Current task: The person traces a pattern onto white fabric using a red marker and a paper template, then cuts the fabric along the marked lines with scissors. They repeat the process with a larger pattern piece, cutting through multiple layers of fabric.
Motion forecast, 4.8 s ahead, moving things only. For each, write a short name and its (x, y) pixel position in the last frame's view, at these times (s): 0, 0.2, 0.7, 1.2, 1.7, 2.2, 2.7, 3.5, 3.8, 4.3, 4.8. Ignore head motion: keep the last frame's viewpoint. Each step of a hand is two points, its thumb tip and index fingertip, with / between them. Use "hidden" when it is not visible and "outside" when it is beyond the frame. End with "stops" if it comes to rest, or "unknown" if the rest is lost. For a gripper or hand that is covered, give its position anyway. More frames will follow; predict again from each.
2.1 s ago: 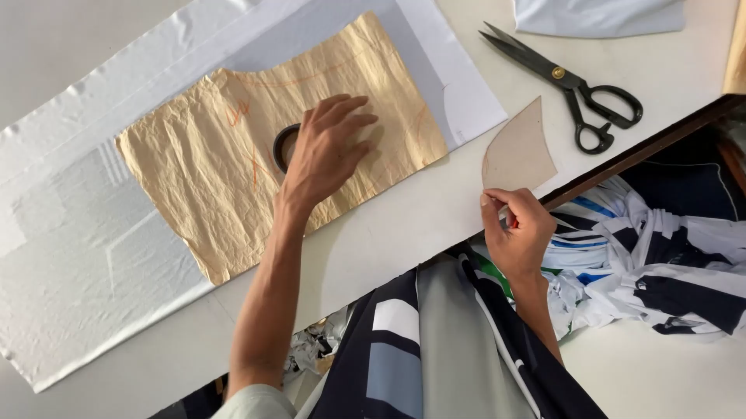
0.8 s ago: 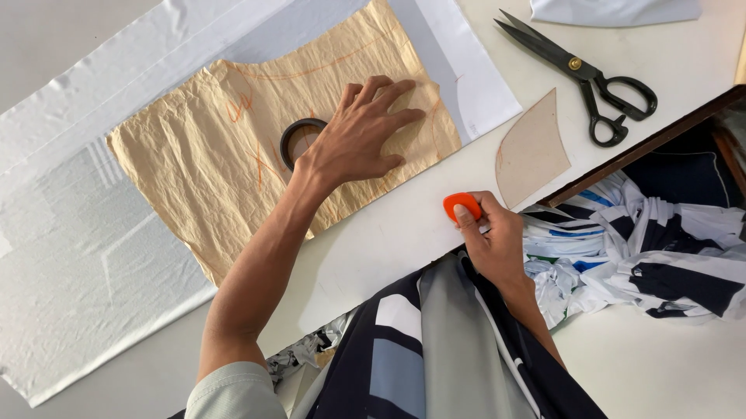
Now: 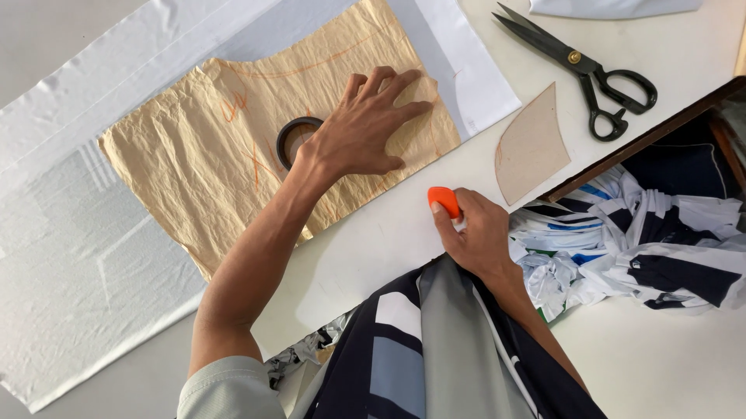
orange-red tailor's chalk: (444, 203) (423, 194) (412, 189) (409, 186) (400, 189) (431, 200) (534, 219) (539, 254) (543, 231) (488, 185) (469, 192)
curved cardboard template: (532, 149) (532, 149) (532, 149) (532, 149) (532, 149) (532, 149) (532, 149) (537, 197) (502, 187) (455, 136) (440, 137)
crumpled brown paper pattern: (280, 137) (280, 137) (280, 137) (280, 137) (280, 137) (280, 137) (275, 138) (273, 136) (253, 161) (244, 162) (242, 155)
left hand: (400, 165)/(428, 107) (398, 167)/(427, 109) (396, 162)/(424, 104) (395, 161)/(424, 106) (390, 158)/(423, 106) (387, 154)/(422, 108) (423, 84)/(427, 92) (402, 75)/(424, 78) (327, 131)/(329, 133) (311, 125)/(331, 120) (421, 132)/(443, 106)
right hand: (441, 204)/(461, 223) (421, 194)/(434, 208) (412, 188)/(422, 201) (408, 184)/(419, 197) (407, 185)/(415, 196) (429, 202)/(449, 219) (527, 220)/(536, 236) (538, 217)/(539, 221) (515, 207)/(525, 220) (466, 162)/(494, 147) (443, 166)/(471, 150)

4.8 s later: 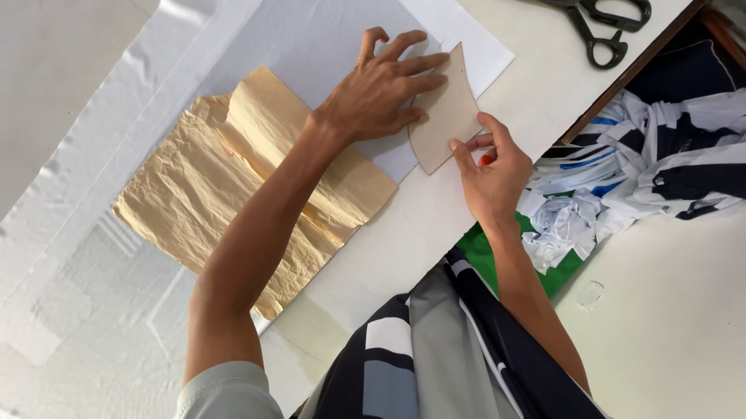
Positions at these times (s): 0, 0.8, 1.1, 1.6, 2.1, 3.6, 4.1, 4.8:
orange-red tailor's chalk: (486, 159) (481, 166) (477, 169) (476, 170) stops
left hand: (423, 113)/(439, 81) (419, 123)/(425, 87) stops
right hand: (453, 141)/(477, 117) (450, 142)/(466, 122) (445, 146)/(461, 126) (447, 144)/(462, 125) (447, 145)/(463, 124) (444, 149)/(458, 129) stops

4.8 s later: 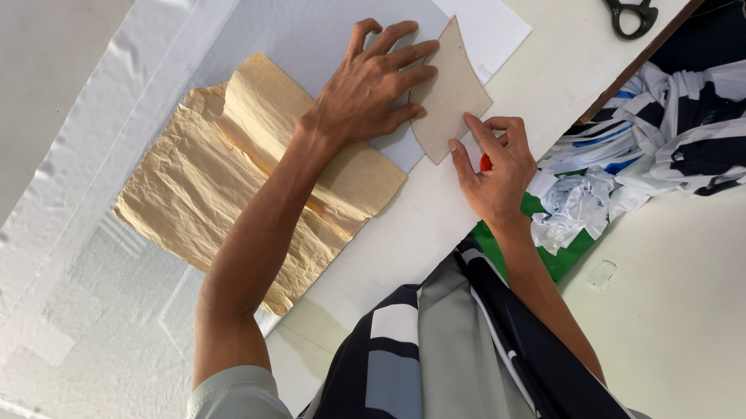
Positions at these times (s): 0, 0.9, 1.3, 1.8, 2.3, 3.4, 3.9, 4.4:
orange-red tailor's chalk: (486, 163) (485, 162) (486, 164) (485, 164) (486, 163) (444, 214) (437, 208) (437, 208)
right hand: (453, 137)/(467, 115) (452, 137)/(467, 116) (453, 137)/(467, 116) (453, 138)/(467, 117) (454, 139)/(467, 116) (432, 223)/(413, 211) (435, 128)/(447, 88) (431, 136)/(438, 93)

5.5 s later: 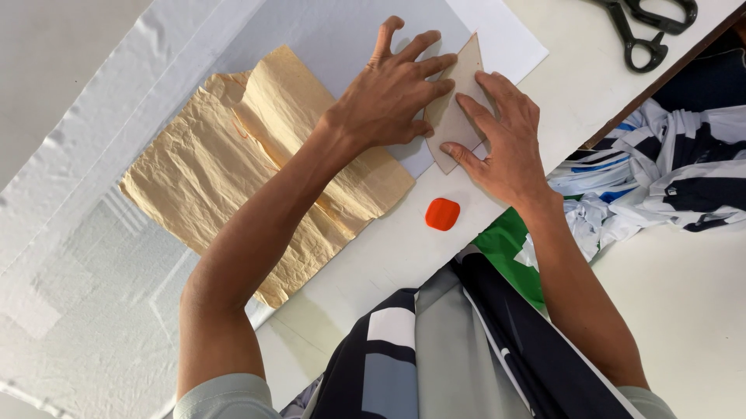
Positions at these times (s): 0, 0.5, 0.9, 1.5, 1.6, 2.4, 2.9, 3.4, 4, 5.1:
orange-red tailor's chalk: (442, 214) (442, 214) (442, 214) (450, 201) (452, 198) (465, 15) (472, 13) (453, 36) (427, 76) (423, 125)
left hand: (429, 134)/(443, 91) (427, 129)/(438, 90) (430, 104)/(454, 86) (445, 234)/(443, 227) (454, 197)/(449, 197) (463, 15)/(479, 1) (472, 10)/(476, 5) (450, 40)/(448, 35) (427, 78)/(420, 81) (433, 125)/(422, 131)
right hand: (444, 143)/(457, 102) (442, 145)/(456, 94) (443, 148)/(463, 82) stops

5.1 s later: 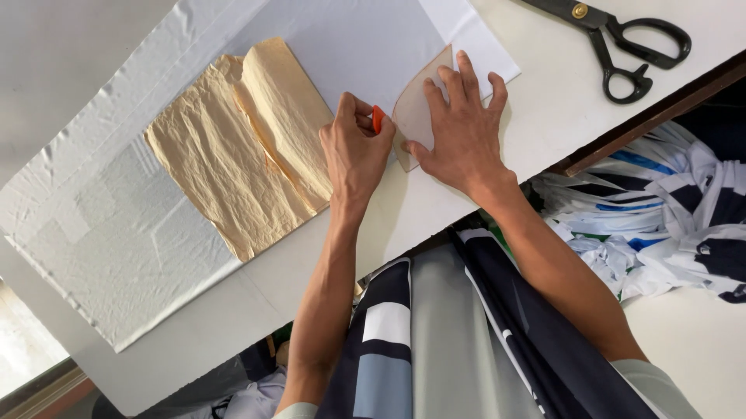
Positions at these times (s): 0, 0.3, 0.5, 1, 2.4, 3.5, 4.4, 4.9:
orange-red tailor's chalk: (377, 119) (377, 136) (381, 150) (416, 223) (431, 274) (403, 269) stops
curved cardboard template: (431, 112) (431, 112) (432, 112) (450, 120) (525, 133) (477, 175) (453, 120) (431, 114)
left hand: (383, 119)/(371, 123) (383, 135)/(373, 142) (388, 149)/(376, 155) (423, 224)/(417, 217) (433, 275)/(434, 269) (406, 271)/(413, 278) (404, 263)/(407, 274) (403, 262)/(402, 274)
right hand: (409, 144)/(432, 86) (405, 146)/(432, 88) (406, 145)/(433, 91) (425, 156)/(447, 91) (494, 134)/(519, 105) (431, 237)/(492, 153) (443, 127)/(462, 127) (428, 136)/(458, 130)

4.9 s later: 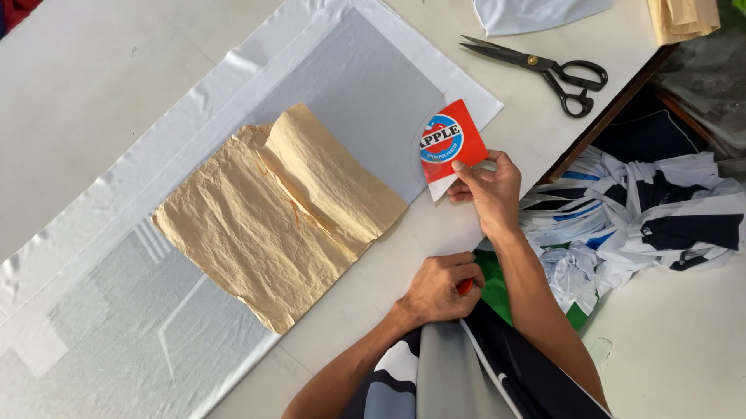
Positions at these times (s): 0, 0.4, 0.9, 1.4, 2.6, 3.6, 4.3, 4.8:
orange-red tailor's chalk: (465, 286) (466, 286) (466, 286) (467, 284) (468, 284) (466, 293) (472, 317) (470, 315)
curved cardboard template: (450, 147) (443, 150) (444, 149) (444, 144) (438, 147) (473, 177) (451, 143) (439, 145)
left hand: (467, 279)/(470, 290) (469, 280)/(473, 289) (469, 280)/(473, 288) (471, 280)/(473, 287) (470, 280)/(475, 287) (472, 290)/(472, 298) (477, 315)/(485, 323) (477, 315)/(480, 320)
right hand: (454, 163)/(473, 156) (464, 168)/(478, 157) (464, 153)/(484, 152) (450, 169)/(478, 149) (430, 200)/(446, 154) (462, 241)/(483, 188) (470, 142)/(475, 134) (460, 140)/(467, 136)

